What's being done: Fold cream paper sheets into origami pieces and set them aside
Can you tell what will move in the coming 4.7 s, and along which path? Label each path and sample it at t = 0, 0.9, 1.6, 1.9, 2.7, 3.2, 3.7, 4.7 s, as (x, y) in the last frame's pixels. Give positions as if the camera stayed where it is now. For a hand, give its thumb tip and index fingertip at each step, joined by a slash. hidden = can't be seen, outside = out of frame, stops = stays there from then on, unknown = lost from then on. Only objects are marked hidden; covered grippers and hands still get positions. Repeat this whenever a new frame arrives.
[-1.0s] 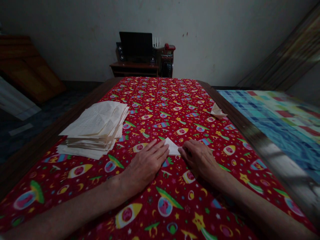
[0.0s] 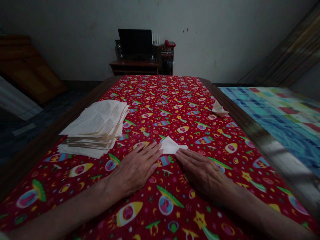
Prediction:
small folded cream paper: (169, 147) (163, 146) (163, 146) (163, 146) (164, 146) (163, 139) (162, 137) (169, 145)
left hand: (156, 165)/(164, 152) (149, 151)/(155, 145) (151, 153)/(157, 146) (154, 153)/(158, 147) (157, 146)/(163, 137) (168, 144)/(163, 127) (169, 143)/(167, 137) (167, 145)/(172, 132)
right hand: (188, 170)/(175, 157) (173, 152)/(174, 155) (174, 153)/(175, 156) (173, 152)/(174, 154) (171, 153)/(172, 152) (172, 149)/(169, 147) (170, 152)/(165, 146) (177, 149)/(170, 145)

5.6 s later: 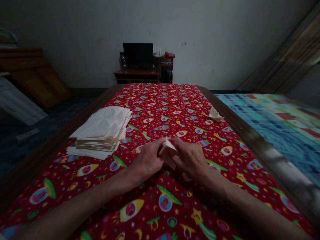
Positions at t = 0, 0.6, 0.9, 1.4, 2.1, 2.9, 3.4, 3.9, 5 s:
small folded cream paper: (169, 151) (166, 153) (165, 154) (165, 153) (165, 156) (163, 157) stops
left hand: (165, 151)/(173, 142) (160, 150)/(164, 148) (159, 149)/(165, 149) (161, 150)/(162, 152) (160, 153)/(166, 149) (156, 157)/(165, 150) (157, 160)/(162, 157) (154, 167)/(164, 167) (156, 166)/(160, 168)
right hand: (173, 152)/(171, 145) (175, 150)/(172, 150) (174, 150)/(172, 151) (174, 150)/(170, 151) (175, 154)/(171, 153) (172, 158)/(171, 158) (173, 159)/(172, 159) (174, 160)/(170, 158) (171, 168)/(167, 163)

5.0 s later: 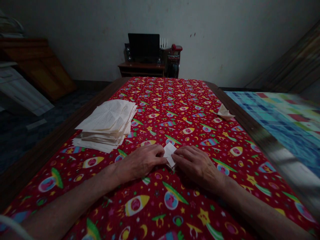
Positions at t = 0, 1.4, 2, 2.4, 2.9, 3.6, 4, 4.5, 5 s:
left hand: (161, 163)/(165, 164) (164, 155)/(161, 156) (160, 155)/(161, 156) (161, 155)/(161, 158) (162, 151)/(160, 155) (161, 150)/(160, 151) (163, 150)/(169, 144) (159, 158)/(173, 152) (157, 158)/(173, 151)
right hand: (177, 165)/(173, 160) (178, 153)/(180, 159) (181, 158)/(182, 163) (183, 160)/(184, 164) (182, 154)/(186, 161) (180, 151)/(182, 154) (180, 150)/(182, 154) (183, 150)/(184, 153) (184, 155)/(183, 156)

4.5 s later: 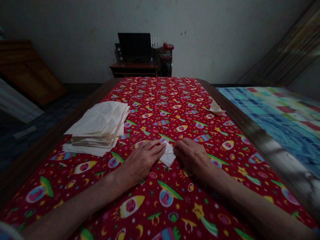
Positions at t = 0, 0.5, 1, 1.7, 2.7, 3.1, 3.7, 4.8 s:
left hand: (153, 157)/(167, 150) (152, 157)/(167, 149) (152, 150)/(164, 148) (157, 150)/(155, 152) (156, 151)/(153, 153) (155, 150)/(159, 132) (152, 153)/(166, 147) (144, 159)/(159, 152)
right hand: (177, 147)/(178, 151) (177, 153)/(177, 153) (176, 153)/(177, 153) (176, 151)/(177, 153) (174, 149)/(178, 152) (175, 149)/(178, 152) (175, 149)/(178, 153) (185, 164)/(173, 153)

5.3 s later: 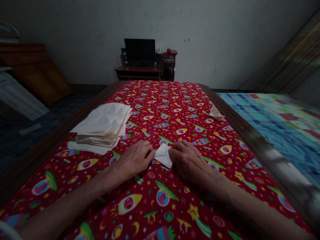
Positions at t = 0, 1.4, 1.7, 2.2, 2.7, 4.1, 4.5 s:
small folded cream paper: (163, 155) (164, 149) (163, 147) (164, 146) (163, 147) (162, 142) (162, 142)
left hand: (153, 151)/(150, 156) (160, 145)/(166, 138) (158, 147)/(158, 146) (154, 159)/(164, 159) (152, 155)/(160, 156) (158, 152)/(162, 150) (156, 145)/(155, 148)
right hand: (173, 155)/(174, 160) (172, 146)/(166, 139) (172, 146)/(169, 147) (173, 149)/(170, 151) (172, 154)/(168, 152) (171, 147)/(169, 149) (170, 142)/(172, 147)

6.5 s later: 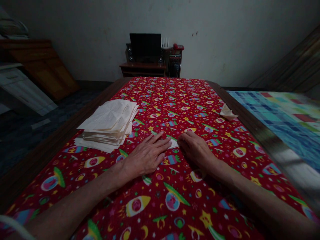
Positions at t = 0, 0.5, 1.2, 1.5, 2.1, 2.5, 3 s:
small folded cream paper: (173, 144) (171, 143) (167, 143) (168, 144) (168, 145) (174, 144) (166, 148)
left hand: (165, 155)/(173, 144) (166, 158)/(173, 147) (157, 159)/(165, 151) (156, 157)/(163, 153) (164, 139)/(163, 145) (169, 146)/(172, 143) (178, 151)/(174, 132)
right hand: (181, 142)/(180, 145) (188, 159)/(177, 144) (179, 157)/(170, 145) (179, 157)/(172, 151) (179, 153)/(175, 149) (179, 151)/(173, 145) (179, 157)/(172, 148)

